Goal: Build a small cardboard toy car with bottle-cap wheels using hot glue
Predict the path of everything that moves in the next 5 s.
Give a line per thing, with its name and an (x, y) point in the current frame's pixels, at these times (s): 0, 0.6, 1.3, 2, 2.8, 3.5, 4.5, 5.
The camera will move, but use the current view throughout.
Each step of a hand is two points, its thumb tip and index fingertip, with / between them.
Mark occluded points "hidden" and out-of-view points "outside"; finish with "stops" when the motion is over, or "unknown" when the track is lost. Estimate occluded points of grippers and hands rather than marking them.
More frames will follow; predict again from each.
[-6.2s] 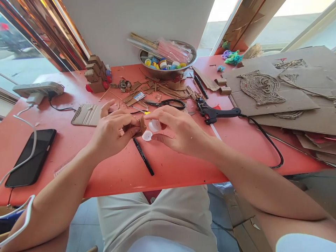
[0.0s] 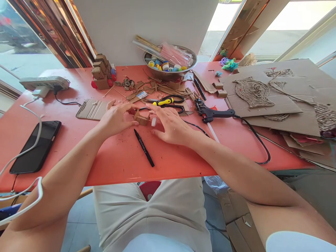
white bottle cap: (154, 122) (148, 128) (136, 124) (137, 125) (134, 121) (135, 121) (132, 122) hidden
black marker pen: (144, 148) (144, 148) (147, 151) (135, 148) (92, 154) hidden (91, 135) (91, 135)
left hand: (137, 121)/(138, 111) (134, 115)/(136, 105) (146, 145)/(127, 149) (137, 153)/(134, 151) (129, 126)/(128, 113) (132, 125)/(137, 117) (141, 123)/(145, 114) (144, 119)/(146, 125)
right hand: (153, 130)/(141, 106) (159, 129)/(141, 108) (158, 136)/(136, 118) (160, 117)/(149, 107) (155, 117)/(151, 120) (156, 118)/(150, 122) (153, 120)/(149, 123) (152, 120)/(149, 125)

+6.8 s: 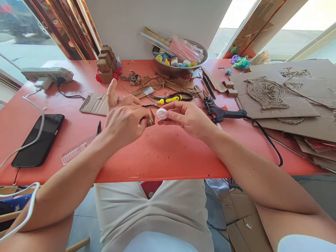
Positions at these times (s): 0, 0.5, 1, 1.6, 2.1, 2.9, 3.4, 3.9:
black hot glue gun: (217, 113) (217, 113) (217, 113) (217, 113) (217, 113) (217, 113) (217, 113) (218, 98)
small cardboard car body with axle: (149, 119) (149, 118) (148, 118) (149, 117) (149, 116) (149, 116) (140, 107) (136, 105)
white bottle cap: (162, 113) (163, 113) (163, 112) (164, 112) (163, 112) (164, 111) (153, 101) (149, 98)
left hand: (147, 114)/(149, 123) (149, 113)/(153, 124) (146, 112)/(150, 120) (146, 113)/(147, 120) (147, 112)/(147, 120) (147, 111)/(148, 120) (138, 103)/(138, 112) (134, 101)/(135, 107)
right hand: (159, 115)/(159, 112) (160, 116)/(162, 109) (154, 118)/(156, 110) (155, 118)/(155, 111) (155, 118)/(153, 110) (156, 117)/(156, 110) (212, 104)/(205, 100) (217, 106)/(219, 99)

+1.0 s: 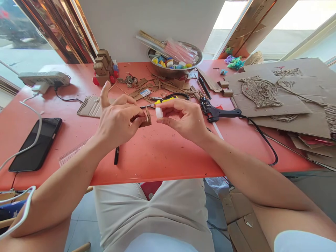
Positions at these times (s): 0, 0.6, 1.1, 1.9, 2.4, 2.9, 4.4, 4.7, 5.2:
black hot glue gun: (213, 112) (213, 112) (213, 112) (213, 112) (213, 112) (212, 98) (195, 93) stops
small cardboard car body with axle: (144, 119) (146, 118) (145, 118) (145, 118) (136, 109) (133, 106) stops
white bottle cap: (159, 113) (160, 113) (159, 113) (160, 112) (149, 102) (145, 99) stops
left hand: (143, 113)/(147, 121) (143, 114)/(144, 121) (144, 114)/(144, 121) (144, 112)/(145, 121) (134, 105)/(135, 113) (131, 103)/(132, 109) stops
right hand: (150, 119)/(152, 111) (151, 120)/(151, 113) (151, 119)/(150, 111) (152, 118)/(152, 111) (208, 104)/(201, 100) (212, 106)/(214, 99) (173, 107)/(184, 112) stops

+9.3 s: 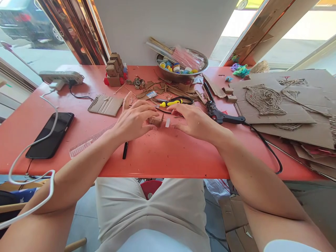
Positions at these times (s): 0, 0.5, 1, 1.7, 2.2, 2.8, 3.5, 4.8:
left hand: (153, 124)/(159, 117) (144, 121)/(144, 111) (141, 119)/(144, 113) (142, 119)/(145, 114) (145, 120)/(147, 112) (143, 123)/(146, 115) (142, 123)/(143, 118) (142, 121)/(145, 123)
right hand: (169, 125)/(162, 113) (165, 127)/(164, 119) (164, 125)/(162, 121) (166, 124)/(163, 122) (164, 126)/(161, 119) stops

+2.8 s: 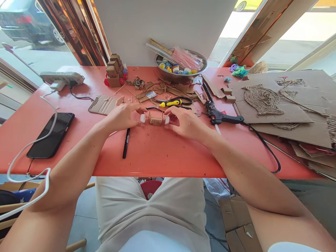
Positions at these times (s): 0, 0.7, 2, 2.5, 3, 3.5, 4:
left hand: (143, 123)/(145, 115) (142, 123)/(143, 118) (142, 121)/(145, 123) (140, 122)/(143, 118) (143, 121)/(146, 117) (148, 121)/(153, 109) (148, 122)/(149, 119)
right hand: (164, 125)/(161, 119) (166, 124)/(162, 120) (166, 124)/(160, 119) (164, 125)/(160, 120) (166, 123)/(160, 119) (160, 124)/(156, 113) (157, 123)/(154, 116)

